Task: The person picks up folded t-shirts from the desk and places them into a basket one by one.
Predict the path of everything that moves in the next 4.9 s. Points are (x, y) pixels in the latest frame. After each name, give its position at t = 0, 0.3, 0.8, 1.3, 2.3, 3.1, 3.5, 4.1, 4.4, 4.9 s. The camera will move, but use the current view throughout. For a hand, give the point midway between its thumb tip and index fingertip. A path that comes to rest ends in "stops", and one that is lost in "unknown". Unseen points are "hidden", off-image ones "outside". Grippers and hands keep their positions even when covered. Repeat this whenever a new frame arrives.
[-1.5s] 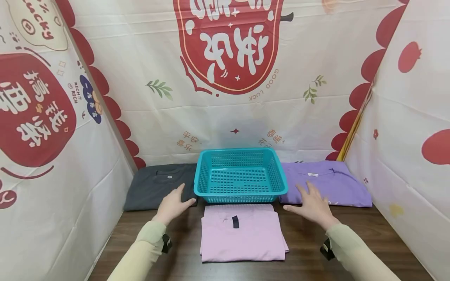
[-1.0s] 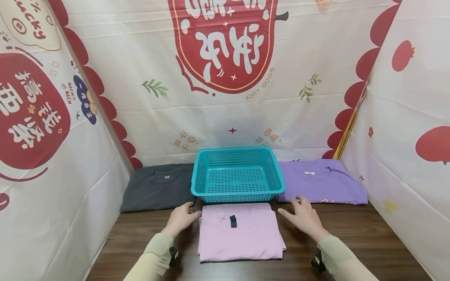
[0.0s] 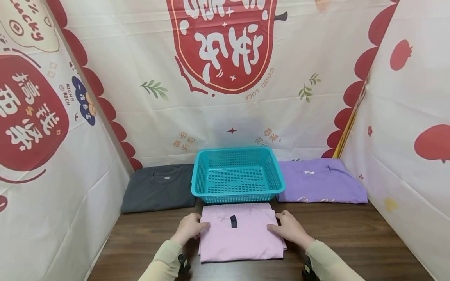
folded pink t-shirt: (241, 232) (242, 232) (242, 231) (242, 231) (241, 232) (242, 233) (242, 229) (242, 218) (242, 210) (240, 192)
left hand: (213, 225) (215, 224) (216, 221) (212, 217) (215, 221) (214, 221) (213, 216) (213, 204) (212, 196) (211, 180)
right hand: (278, 221) (276, 223) (275, 220) (277, 218) (276, 220) (279, 219) (280, 215) (280, 203) (280, 194) (277, 178)

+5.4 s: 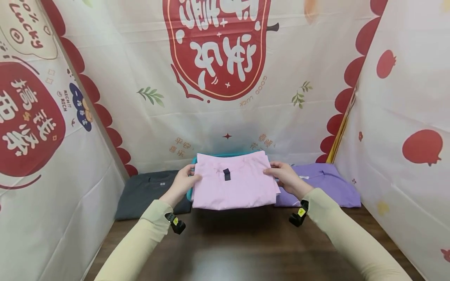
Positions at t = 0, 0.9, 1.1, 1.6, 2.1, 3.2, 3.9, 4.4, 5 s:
left hand: (207, 172) (210, 164) (212, 167) (215, 171) (216, 173) (216, 177) (200, 173) (144, 185) (129, 207)
right hand: (270, 170) (265, 162) (264, 166) (263, 171) (263, 174) (262, 177) (238, 173) (201, 218) (198, 216)

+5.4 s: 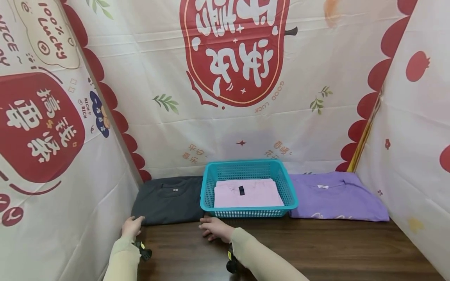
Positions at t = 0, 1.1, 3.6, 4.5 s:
folded dark gray t-shirt: (169, 200) (169, 200) (166, 236) (180, 259)
left hand: (145, 217) (142, 225) (133, 240) (143, 265)
right hand: (207, 224) (206, 226) (202, 249) (226, 271)

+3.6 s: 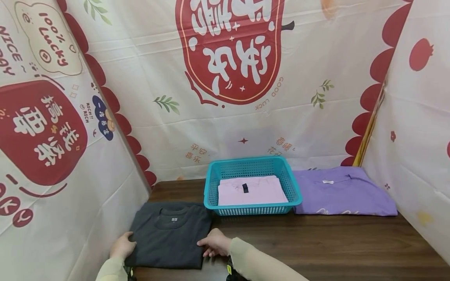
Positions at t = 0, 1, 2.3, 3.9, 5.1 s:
folded dark gray t-shirt: (170, 234) (183, 255) (262, 262) (263, 259) (254, 186)
left hand: (140, 238) (149, 263) (220, 262) (232, 246) (221, 175)
right hand: (206, 246) (229, 268) (324, 270) (302, 245) (293, 166)

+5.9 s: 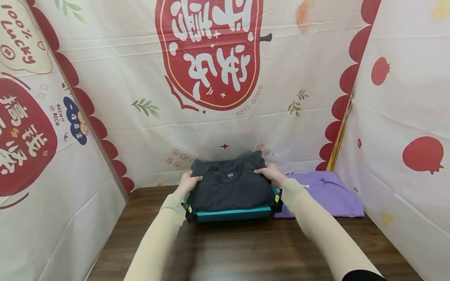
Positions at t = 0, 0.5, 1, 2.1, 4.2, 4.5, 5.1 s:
folded purple t-shirt: (321, 194) (321, 194) (321, 194) (321, 194) (333, 240) (335, 241) (337, 246)
left hand: (209, 176) (206, 182) (205, 184) (291, 212) (295, 257) (292, 239) (295, 245)
right hand: (263, 169) (262, 176) (263, 180) (351, 195) (396, 249) (383, 237) unknown

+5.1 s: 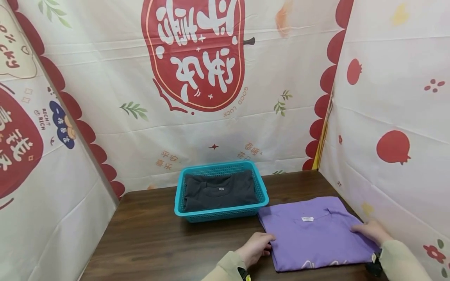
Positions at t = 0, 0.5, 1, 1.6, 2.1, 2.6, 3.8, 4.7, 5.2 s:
folded purple t-shirt: (318, 234) (304, 247) (260, 253) (224, 258) (225, 257) (225, 256) (222, 231) (219, 178) (221, 185)
left hand: (283, 239) (267, 255) (222, 261) (186, 261) (181, 251) (192, 252) (178, 217) (186, 173) (192, 182)

